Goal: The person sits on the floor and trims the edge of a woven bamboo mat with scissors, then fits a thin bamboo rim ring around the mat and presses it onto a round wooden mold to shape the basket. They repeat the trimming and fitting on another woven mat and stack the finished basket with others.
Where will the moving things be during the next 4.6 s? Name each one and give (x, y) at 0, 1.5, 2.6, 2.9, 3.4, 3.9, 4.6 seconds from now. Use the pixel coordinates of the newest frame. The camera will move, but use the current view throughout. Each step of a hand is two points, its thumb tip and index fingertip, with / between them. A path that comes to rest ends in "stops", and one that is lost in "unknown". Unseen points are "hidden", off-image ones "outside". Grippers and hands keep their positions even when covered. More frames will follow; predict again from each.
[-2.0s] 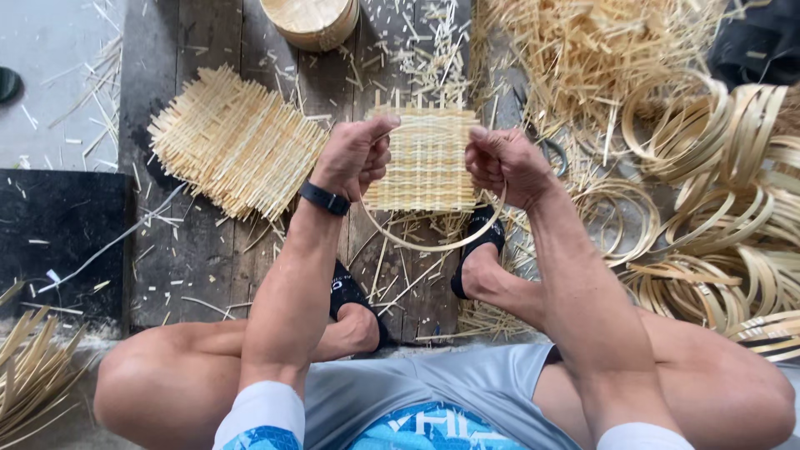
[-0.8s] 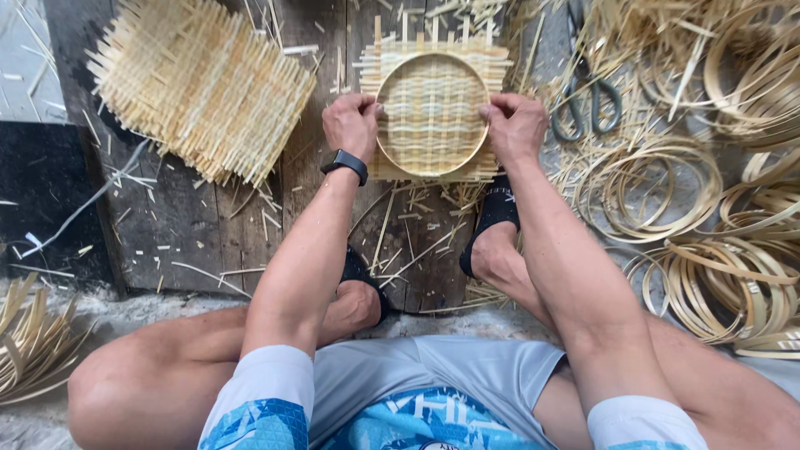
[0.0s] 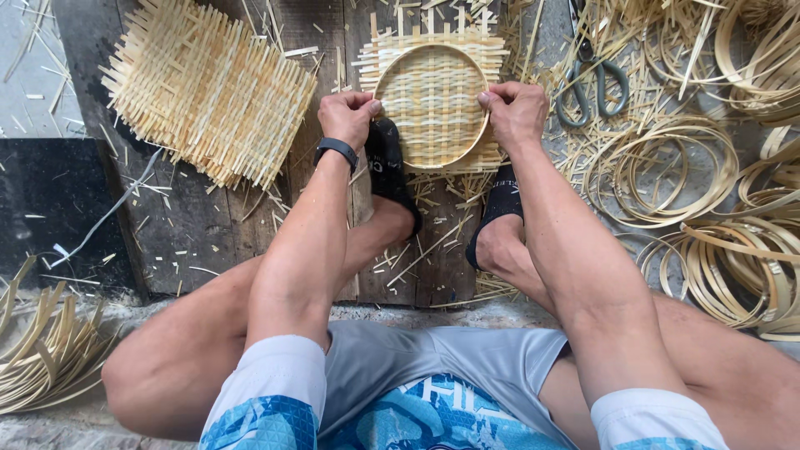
large metal scissors: (586, 60) (586, 60) (566, 70) (568, 98) (532, 153) (514, 125) (509, 119)
woven bamboo mat: (431, 98) (436, 114) (436, 136) (439, 132) (437, 126) (441, 133) (435, 135)
thin bamboo rim ring: (430, 106) (437, 114) (430, 140) stops
left hand: (380, 97)/(373, 91) (433, 46)/(438, 49) (442, 184)/(436, 152) (461, 164)/(448, 100) (463, 166)/(429, 97) (457, 177)/(447, 102) (450, 176)/(436, 100)
right hand: (482, 93)/(489, 84) (439, 48)/(438, 48) (555, 114)/(589, 81) (556, 133)/(562, 119) (529, 173)/(556, 150) (527, 141)/(555, 123) (536, 119)/(549, 118)

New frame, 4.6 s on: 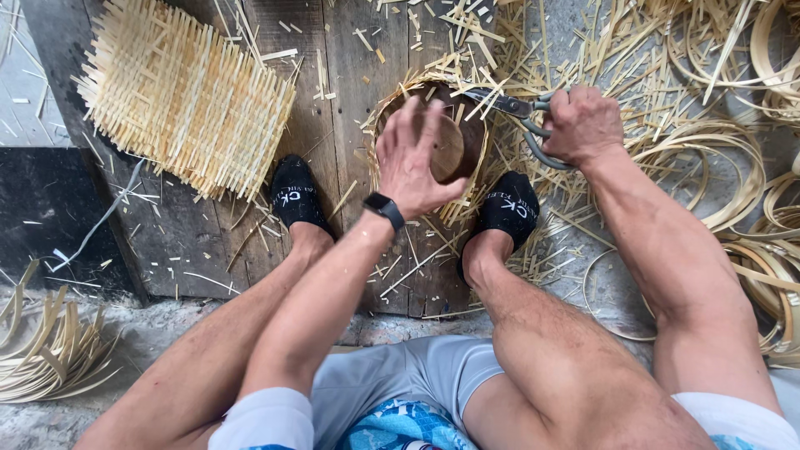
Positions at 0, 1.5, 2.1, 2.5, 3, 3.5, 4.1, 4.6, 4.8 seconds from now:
large metal scissors: (520, 110) (502, 105) (520, 106) (519, 106) (522, 109) (514, 107) (506, 112) stops
round wooden mold: (432, 141) (428, 145) (435, 145) (433, 142) (431, 141) (436, 147) (437, 157) stops
woven bamboo mat: (432, 141) (425, 140) (433, 140) (433, 136) (431, 136) (436, 144) (437, 157) stops
thin bamboo rim ring: (432, 141) (428, 145) (435, 145) (433, 142) (431, 141) (436, 147) (437, 157) stops
left hand: (452, 182)/(434, 102) (435, 190)/(460, 125) (445, 184)/(452, 111) (455, 182)/(436, 101) (452, 178)/(449, 107) (466, 179)/(464, 109) (440, 207)/(478, 163) (472, 192)/(454, 126) (457, 197)/(461, 132)
right hand: (550, 115)/(564, 113) (526, 120)/(546, 99) (546, 115)/(563, 105) (542, 115)/(571, 113) (548, 117)/(567, 108) (526, 129)/(562, 98) (534, 119)/(556, 111) (525, 141)/(553, 99) (538, 112)/(563, 116)

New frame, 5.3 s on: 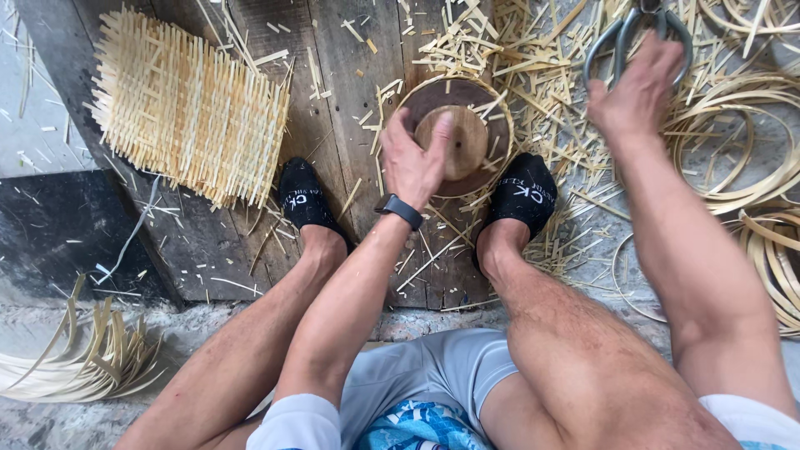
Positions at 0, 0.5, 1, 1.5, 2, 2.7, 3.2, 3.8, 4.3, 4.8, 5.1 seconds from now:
large metal scissors: (642, 25) (651, 1) stops
round wooden mold: (451, 138) (455, 145) (452, 147) (454, 142) (453, 140) (451, 126) (461, 121) (595, 89) (594, 92) (596, 100) (593, 89)
woven bamboo mat: (451, 138) (455, 145) (453, 147) (456, 143) (454, 141) (451, 129) (438, 116) (380, 107) outside outside outside
thin bamboo rim ring: (451, 138) (455, 145) (453, 144) (456, 143) (454, 141) (451, 129) (440, 115) (380, 107) outside outside outside
left hand: (442, 118)/(398, 104) (457, 72)/(440, 73) (459, 75)/(443, 83) (439, 62)/(429, 61) (405, 143)/(397, 138) (416, 155)/(417, 152) (413, 137)/(414, 114) (436, 117)/(393, 79) outside outside outside
right hand: (592, 76)/(653, 22) (500, 127)/(502, 125) (497, 127)/(503, 126) (504, 124)/(511, 119) (503, 141)/(504, 134) (501, 143)/(505, 139) (443, 147)/(490, 86) (564, 112)/(627, 53) (562, 115)/(627, 52) (564, 125)/(625, 60) (567, 106)/(644, 36)

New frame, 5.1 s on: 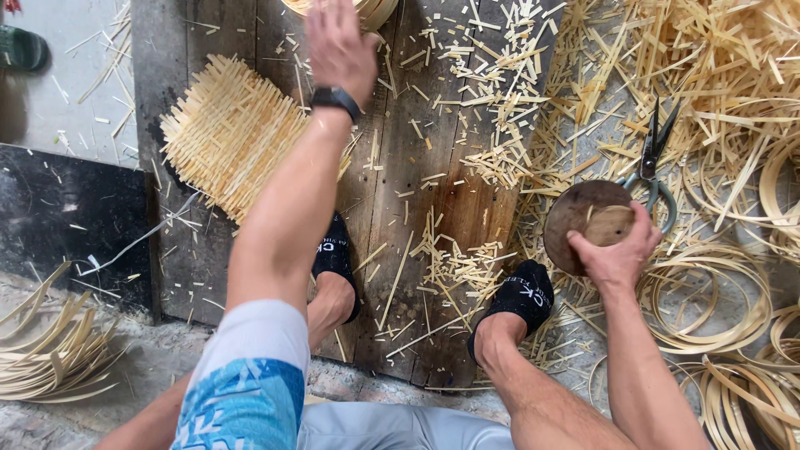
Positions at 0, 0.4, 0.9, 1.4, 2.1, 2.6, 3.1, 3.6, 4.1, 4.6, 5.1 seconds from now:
round wooden mold: (592, 228) (476, 199) (461, 193) hidden hidden hidden hidden hidden hidden hidden hidden
woven bamboo mat: (244, 138) (244, 138) (243, 140) (462, 200) (459, 214) stops
thin bamboo rim ring: hidden hidden hidden hidden hidden (705, 321) (546, 371) (502, 365) (479, 237) (471, 268) (463, 195)
left hand: (371, 28)/outside (435, 180)/(431, 167) (301, 175)/(294, 143) (430, 220)/(408, 184) (372, 197)/(340, 175) (378, 184)/(359, 164) (488, 279)/(489, 289) (432, 227)/(428, 288) (370, 173)/(406, 197) (425, 195)/(414, 222) (413, 173)/(410, 161)
right hand: (571, 235)/(637, 201) (524, 206)/(506, 207) (523, 226)/(516, 226) (504, 219)/(514, 206) (679, 291)/(702, 288) (695, 278)/(703, 276) (504, 310)/(542, 307) (451, 307)/(458, 300) (604, 213)/(558, 226) (555, 213)/(552, 250) (522, 202)/(528, 199)

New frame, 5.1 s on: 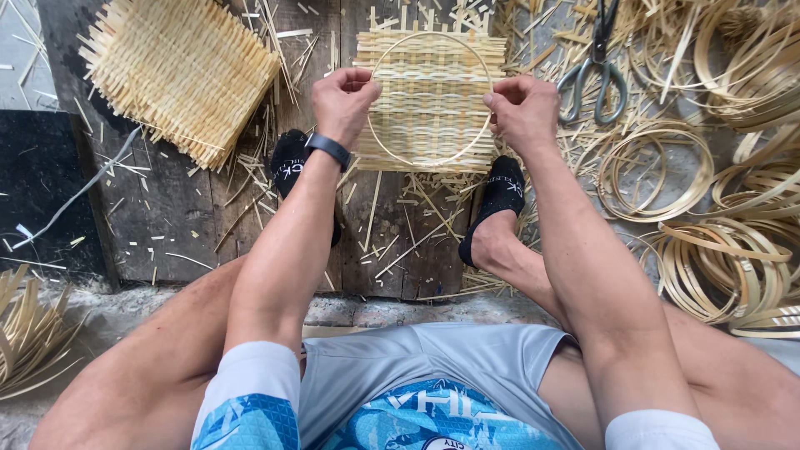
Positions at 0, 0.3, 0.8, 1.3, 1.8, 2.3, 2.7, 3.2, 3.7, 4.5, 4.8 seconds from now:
large metal scissors: (596, 60) (596, 60) (596, 60) (596, 60) (596, 60) (596, 60) (596, 60) (596, 60) (594, 61) (528, 124) (509, 115)
round wooden mold: hidden hidden hidden hidden hidden hidden hidden hidden (431, 104) (432, 118) (433, 122)
woven bamboo mat: (429, 99) (429, 99) (429, 99) (429, 99) (435, 99) (439, 90) (428, 113) (461, 55) (441, 96) (443, 106) (442, 109)
thin bamboo rim ring: (430, 99) (425, 107) (423, 105) (426, 107) (427, 111) (432, 110) (429, 119) (456, 61) (431, 106) (432, 118) (433, 122)
left hand: (377, 80)/(371, 69) (373, 100)/(370, 82) (371, 100)/(364, 93) (374, 101)/(368, 97) (423, 64)/(424, 48) (440, 48)/(440, 50) (435, 52)/(432, 57) (445, 79)/(442, 43) (453, 148)/(434, 79) stops
right hand: (488, 98)/(493, 95) (479, 110)/(483, 106) (479, 99)/(483, 96) (479, 106)/(482, 104) (406, 167)/(414, 104) (410, 149)/(419, 107) (453, 56)/(452, 81) (698, 63)/(714, 84) (558, 107)/(596, 85) (523, 149)/(556, 133) (527, 121)/(542, 118)

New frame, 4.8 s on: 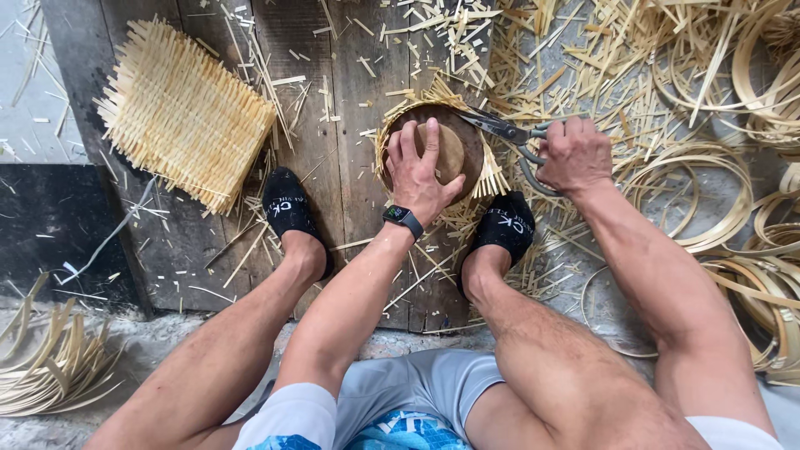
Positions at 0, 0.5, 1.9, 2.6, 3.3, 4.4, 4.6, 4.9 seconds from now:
large metal scissors: (518, 138) (519, 134) (505, 133) (517, 132) (494, 125) (506, 127) (500, 129) (490, 134)
woven bamboo mat: (436, 149) (436, 155) (431, 153) (424, 153) (426, 154) (433, 157) (429, 161) (429, 167)
left hand: (459, 180)/(433, 117) (451, 195)/(449, 127) (464, 186)/(441, 124) (462, 187)/(423, 119) (448, 199)/(460, 147) (453, 189)/(440, 127) (439, 197)/(446, 134) (429, 205)/(464, 156)
right hand: (540, 141)/(556, 137) (551, 140)/(567, 135) (521, 148)/(551, 135) (539, 144)/(561, 138) (525, 127)/(544, 119) (530, 138)/(557, 126) (527, 134)/(550, 132) (516, 143)/(545, 127)

